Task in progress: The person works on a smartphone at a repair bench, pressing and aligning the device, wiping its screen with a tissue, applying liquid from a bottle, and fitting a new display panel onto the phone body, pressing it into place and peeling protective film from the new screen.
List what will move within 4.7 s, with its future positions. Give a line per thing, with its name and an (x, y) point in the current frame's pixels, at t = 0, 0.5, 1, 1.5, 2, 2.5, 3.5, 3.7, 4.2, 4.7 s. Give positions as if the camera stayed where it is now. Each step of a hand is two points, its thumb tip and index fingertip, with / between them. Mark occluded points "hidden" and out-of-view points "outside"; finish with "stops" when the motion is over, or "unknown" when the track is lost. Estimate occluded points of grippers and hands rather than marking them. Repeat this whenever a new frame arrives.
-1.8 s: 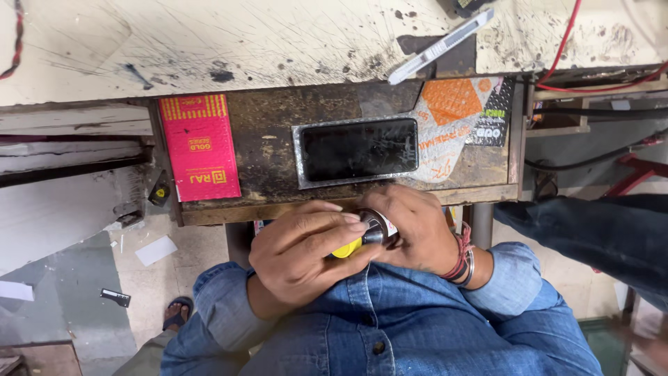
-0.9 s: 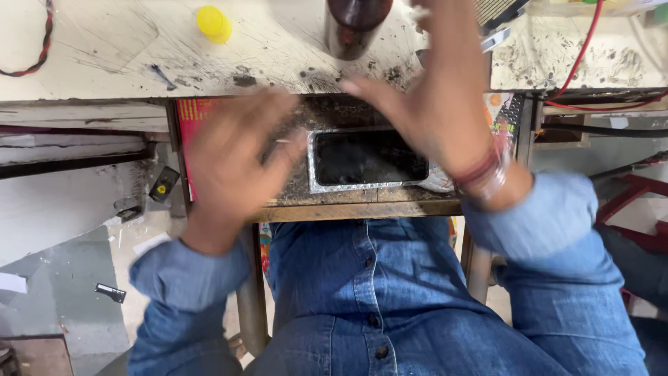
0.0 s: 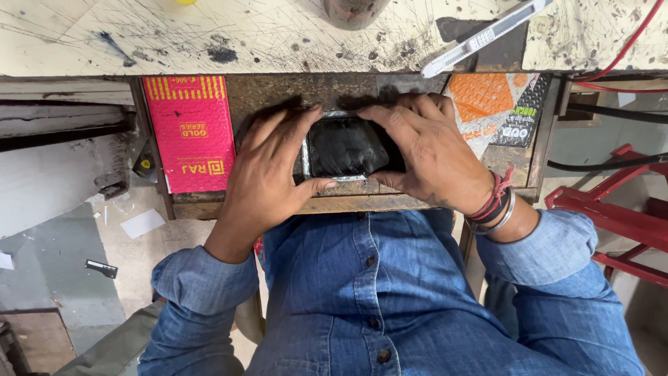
black smartphone: (358, 146) (364, 156) (372, 179) (377, 150) (395, 157) (376, 158) (369, 156) (366, 157) (358, 156) (355, 152)
left hand: (333, 187)/(314, 108) (337, 194)/(321, 118) (347, 216)/(331, 147) (355, 187)/(342, 118) (366, 184)/(372, 143) (340, 188)/(349, 150) (337, 191)/(325, 131) (336, 194)/(322, 134) (327, 195)/(311, 134) (325, 190)/(303, 127)
right hand: (376, 182)/(365, 109) (391, 194)/(384, 119) (399, 212)/(388, 145) (400, 183)/(390, 121) (410, 182)/(409, 123) (399, 184)/(386, 134) (393, 184)/(381, 124) (391, 185)/(376, 123) (387, 185)/(366, 122) (382, 183)/(365, 114)

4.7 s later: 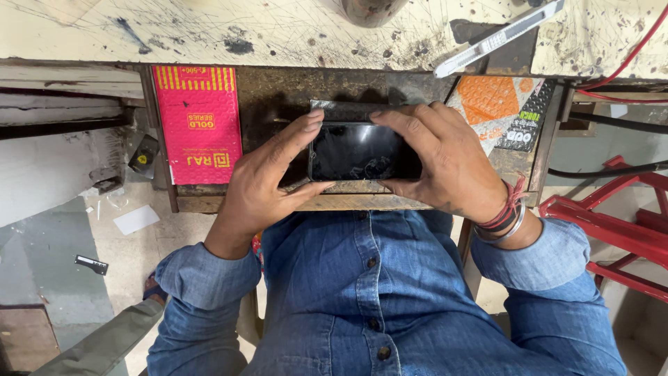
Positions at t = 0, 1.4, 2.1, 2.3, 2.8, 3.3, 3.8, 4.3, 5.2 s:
black smartphone: (365, 151) (357, 132) (350, 126) (347, 125) (329, 125) (332, 124) (329, 123) (331, 122) (336, 133)
left hand: (332, 187)/(316, 124) (324, 152)/(310, 97) (342, 153)/(348, 129) (333, 139)/(352, 103) (267, 109)/(360, 105) (272, 104)/(367, 103) (271, 102)/(364, 102) (279, 106)/(364, 105) (284, 112)/(368, 114)
right hand: (387, 183)/(377, 116) (401, 176)/(394, 137) (391, 178)/(382, 147) (375, 181)/(369, 152) (398, 161)/(398, 144) (402, 153)/(400, 143) (398, 155)/(396, 143) (399, 154)/(397, 145) (403, 151)/(400, 145)

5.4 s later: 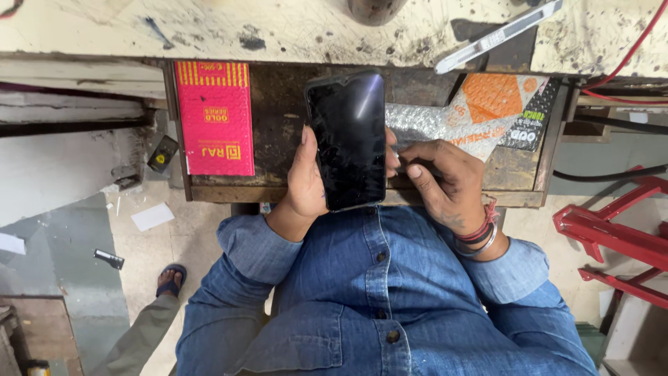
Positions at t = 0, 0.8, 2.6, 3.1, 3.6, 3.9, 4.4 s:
black smartphone: (348, 140) (336, 143) (333, 137) stops
left hand: (301, 125)/(378, 120) (285, 129)/(363, 120) (282, 125)/(366, 114) (283, 124)/(366, 111) (283, 124)/(371, 120) (280, 126)/(369, 122) (282, 126)/(371, 129)

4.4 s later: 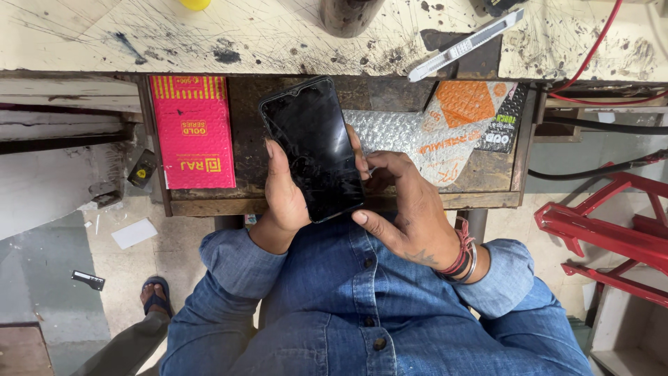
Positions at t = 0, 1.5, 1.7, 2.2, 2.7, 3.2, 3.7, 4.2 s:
black smartphone: (313, 149) (311, 149) (320, 147) (349, 144) (347, 139) stops
left hand: (259, 141)/(347, 140) (259, 149)/(345, 136) (271, 176)/(344, 120) (311, 173)/(269, 90) (321, 182)/(303, 98) (323, 182)/(306, 108) (321, 172)/(313, 119) (325, 172)/(326, 129)
right hand: (354, 216)/(375, 159) (355, 215)/(375, 156) (346, 221)/(382, 136) (383, 186)/(390, 113) (392, 172)/(399, 98) (398, 176)/(403, 130) (386, 185)/(395, 133) (380, 195)/(397, 134)

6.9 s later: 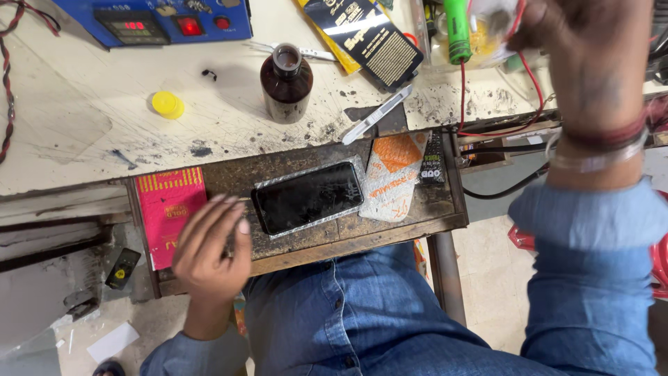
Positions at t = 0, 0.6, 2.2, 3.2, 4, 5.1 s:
white tissue: hidden (386, 158) (358, 224) (349, 227) (343, 222) (349, 215)
red rubber band: hidden (343, 192) hidden (134, 126) stops
left hand: (245, 215)/(243, 201) (348, 197)/(350, 176) outside (337, 226)/(345, 217) (336, 227)/(329, 212) (336, 219)/(329, 210)
right hand: (517, 22)/(510, 11) (417, 162)/(415, 155) (365, 227)/(363, 221) (366, 216)/(360, 213) (356, 215)/(349, 211) (354, 216)/(352, 214)

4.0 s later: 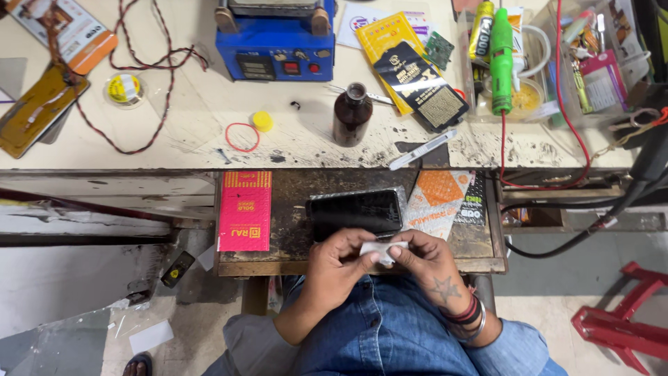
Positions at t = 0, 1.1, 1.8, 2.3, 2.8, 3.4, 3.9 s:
brown bottle: (352, 116) (352, 116) (350, 118) (327, 136) (333, 124) (345, 107) (351, 105)
white tissue: (382, 251) (389, 243) (414, 195) (384, 144) (379, 139) (371, 139) (367, 139)
left hand: (375, 252)/(370, 237) (376, 243)/(371, 234) (363, 145)/(337, 101) (315, 169)/(321, 113) (312, 147)/(329, 102) (316, 111)/(334, 85) (320, 105)/(337, 80)
right hand: (395, 249)/(389, 244) (393, 246)/(392, 245) (422, 197)/(418, 187) (391, 140)/(385, 139) (382, 132)/(377, 134) (374, 132)/(371, 134) (369, 133)/(368, 135)

